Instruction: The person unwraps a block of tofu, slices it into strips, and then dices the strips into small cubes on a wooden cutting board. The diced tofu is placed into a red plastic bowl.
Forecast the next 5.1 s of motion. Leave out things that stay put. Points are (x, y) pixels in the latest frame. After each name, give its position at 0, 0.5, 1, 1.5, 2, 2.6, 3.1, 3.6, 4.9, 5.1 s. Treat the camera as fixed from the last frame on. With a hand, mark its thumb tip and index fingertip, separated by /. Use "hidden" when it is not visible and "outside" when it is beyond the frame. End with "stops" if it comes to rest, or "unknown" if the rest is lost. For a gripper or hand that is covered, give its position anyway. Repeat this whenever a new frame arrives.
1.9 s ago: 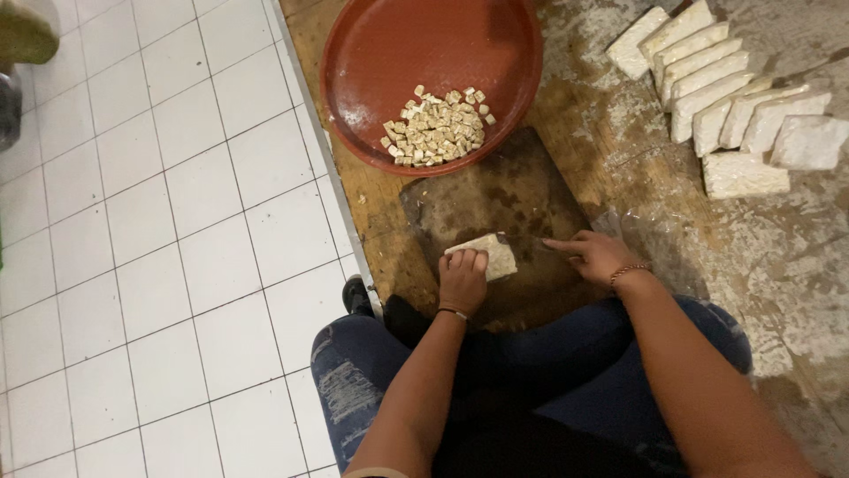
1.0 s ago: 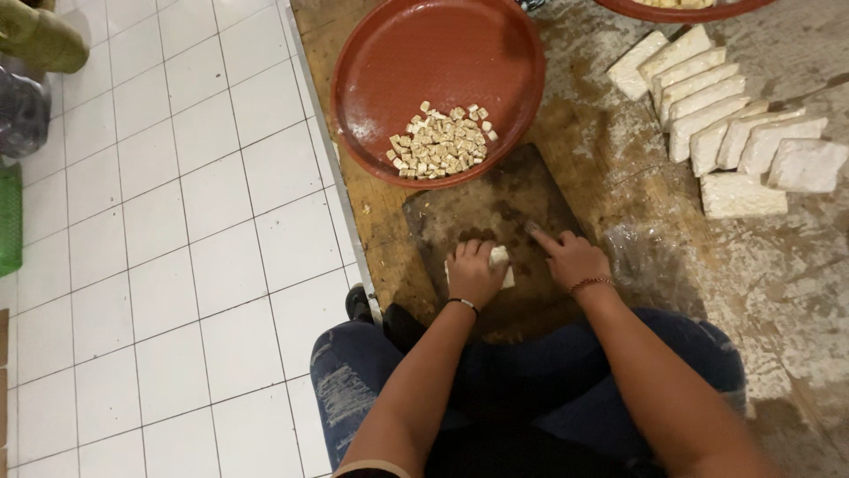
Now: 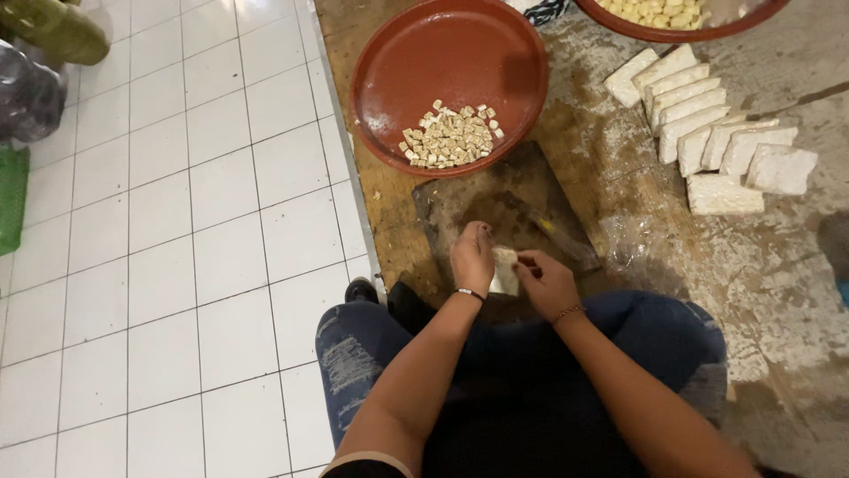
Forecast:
left hand: (481, 226)/(488, 227) (478, 231)/(485, 233) (492, 233)/(497, 233) (497, 230)/(503, 234) (501, 224)/(513, 237) (498, 226)/(510, 238) (506, 229)/(517, 237) (506, 254)/(501, 243) (512, 254)/(511, 249) (514, 258)/(512, 257)

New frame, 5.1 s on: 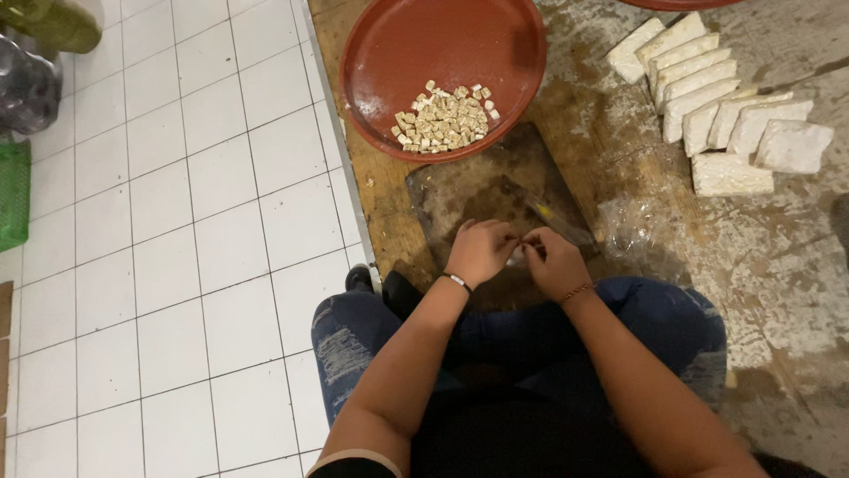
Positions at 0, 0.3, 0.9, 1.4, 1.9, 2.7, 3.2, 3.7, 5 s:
white tofu block: (515, 252) (515, 254) (516, 269) (511, 259) (506, 261) (505, 270) (498, 289) (482, 270) (499, 248)
clear plastic wrapper: (517, 251) (517, 253) (517, 265) (511, 263) (507, 261) (505, 267) (500, 280) (486, 269) (505, 244)
left hand: (513, 243)/(512, 242) (516, 243)/(512, 241) (522, 250)/(521, 246) (506, 240)/(506, 236) (506, 247)/(509, 240) (503, 249)/(499, 245) (495, 263)/(483, 250) (477, 278)/(469, 256) (489, 265)/(488, 236)
right hand: (526, 246)/(529, 238) (522, 249)/(529, 239) (532, 249)/(533, 232) (523, 257)/(525, 235) (515, 259)/(518, 235) (512, 258)/(511, 238) (512, 262)/(509, 249) (508, 261)/(502, 254) (525, 226)/(525, 233)

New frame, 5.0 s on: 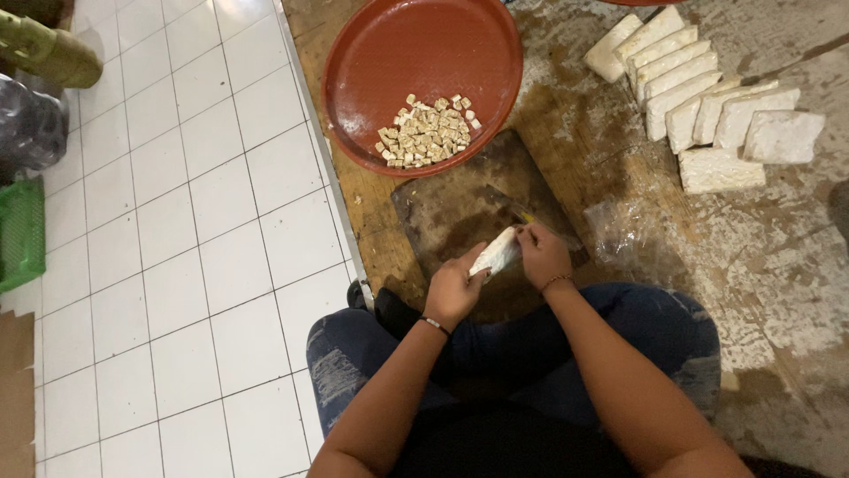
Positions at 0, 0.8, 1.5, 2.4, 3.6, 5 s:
white tofu block: (495, 254) (475, 261) (481, 275) (474, 264) (478, 241) (484, 232)
knife with yellow handle: (521, 211) (521, 211) (521, 211) (521, 211) (526, 209) (487, 234)
clear plastic wrapper: (500, 250) (524, 235) (520, 238) (652, 225) (639, 226) (639, 226)
left hand: (485, 272)/(483, 243) (462, 275)/(463, 251) (454, 285)/(472, 271) (461, 271)/(457, 254) (479, 260)/(450, 222) (496, 241)/(479, 210)
right hand: (520, 230)/(521, 236) (558, 206)/(549, 216) (569, 204)/(559, 208) (740, 192)/(746, 182) (559, 225)/(550, 197) (520, 258)/(507, 229)

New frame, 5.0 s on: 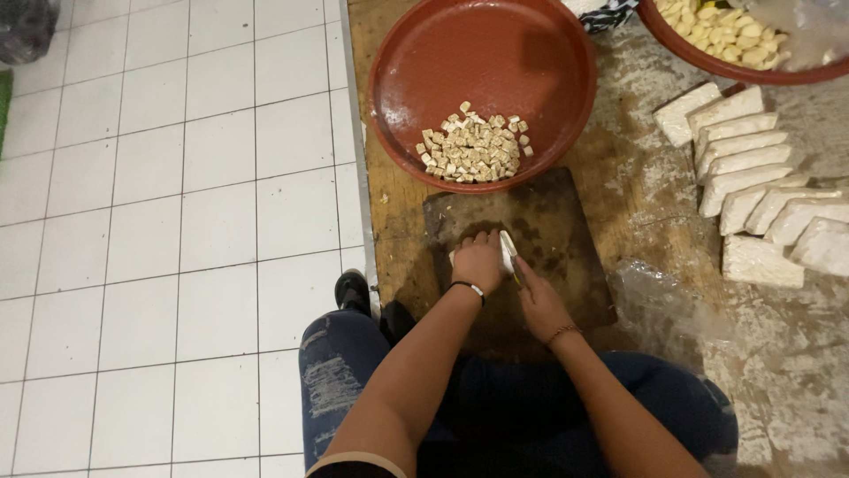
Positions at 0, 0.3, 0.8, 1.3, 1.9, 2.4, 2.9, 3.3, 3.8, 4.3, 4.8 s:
knife with yellow handle: (513, 267) (512, 266) (512, 266) (511, 266) (508, 260) (509, 259) (512, 262) (517, 269) (523, 282) stops
right hand: (524, 289)/(518, 257) (523, 289)/(516, 257) (528, 292)/(520, 259) (524, 293)/(518, 259) (517, 275)/(511, 245) (523, 278)/(514, 250) (528, 288)/(519, 258) (534, 299)/(525, 270) (542, 317)/(534, 287) (548, 321)/(542, 289) (541, 313)/(536, 279)

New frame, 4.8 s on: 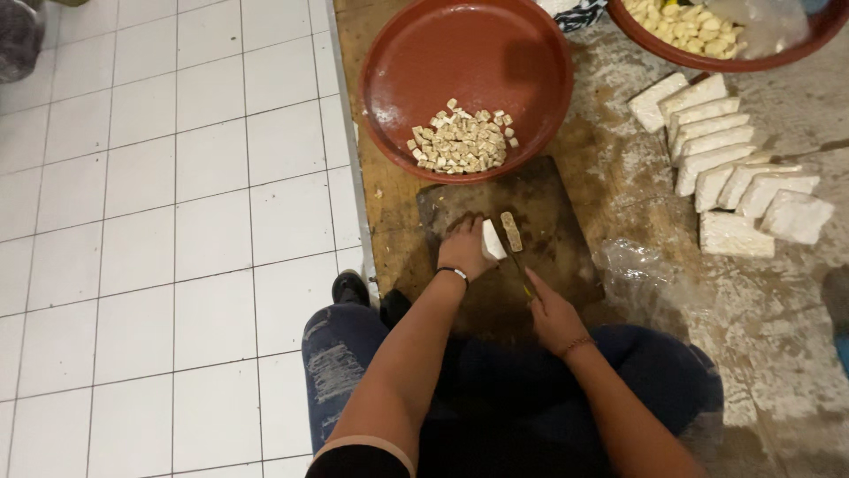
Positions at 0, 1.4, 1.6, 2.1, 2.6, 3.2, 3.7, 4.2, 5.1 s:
knife with yellow handle: (516, 263) (498, 253) (496, 252) (502, 255) (505, 268) (512, 271) (505, 266) (502, 258) (495, 258)
left hand: (496, 263)/(479, 213) (494, 266)/(481, 238) (498, 266)/(484, 238) (496, 263)/(482, 230) (494, 264)/(479, 224) (489, 264)/(483, 215) (485, 265)/(469, 218) (496, 263)/(475, 226) (491, 265)/(479, 235)
right hand: (533, 301)/(527, 269) (507, 272)/(499, 245) (508, 272)/(500, 244) (515, 285)/(508, 255) (523, 302)/(514, 273) (528, 308)/(522, 278) (521, 302)/(516, 271) (508, 279)/(502, 249) (508, 282)/(500, 254)

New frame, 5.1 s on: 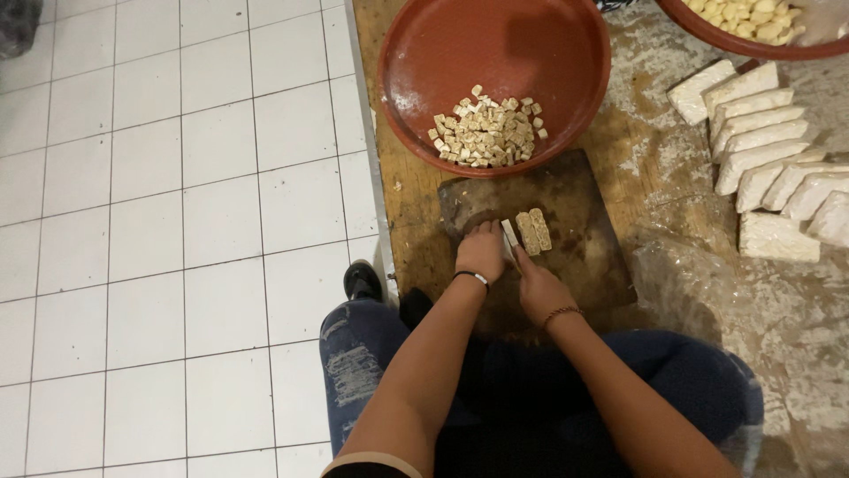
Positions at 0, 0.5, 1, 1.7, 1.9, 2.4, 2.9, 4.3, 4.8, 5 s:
left hand: (507, 257)/(495, 226) (499, 249)/(496, 219) (495, 248)/(492, 223) (508, 261)/(493, 222) (503, 251)/(493, 217) (505, 256)/(489, 219) (500, 257)/(491, 215) (498, 258)/(482, 209) (504, 251)/(489, 217) (501, 252)/(489, 223)
right hand: (525, 276)/(517, 247) (525, 280)/(519, 249) (521, 268)/(512, 242) (527, 280)/(517, 252) (529, 285)/(520, 256) (532, 302)/(525, 270) (535, 307)/(528, 277) (536, 287)/(528, 253) (521, 276)/(512, 245) (520, 278)/(511, 247)

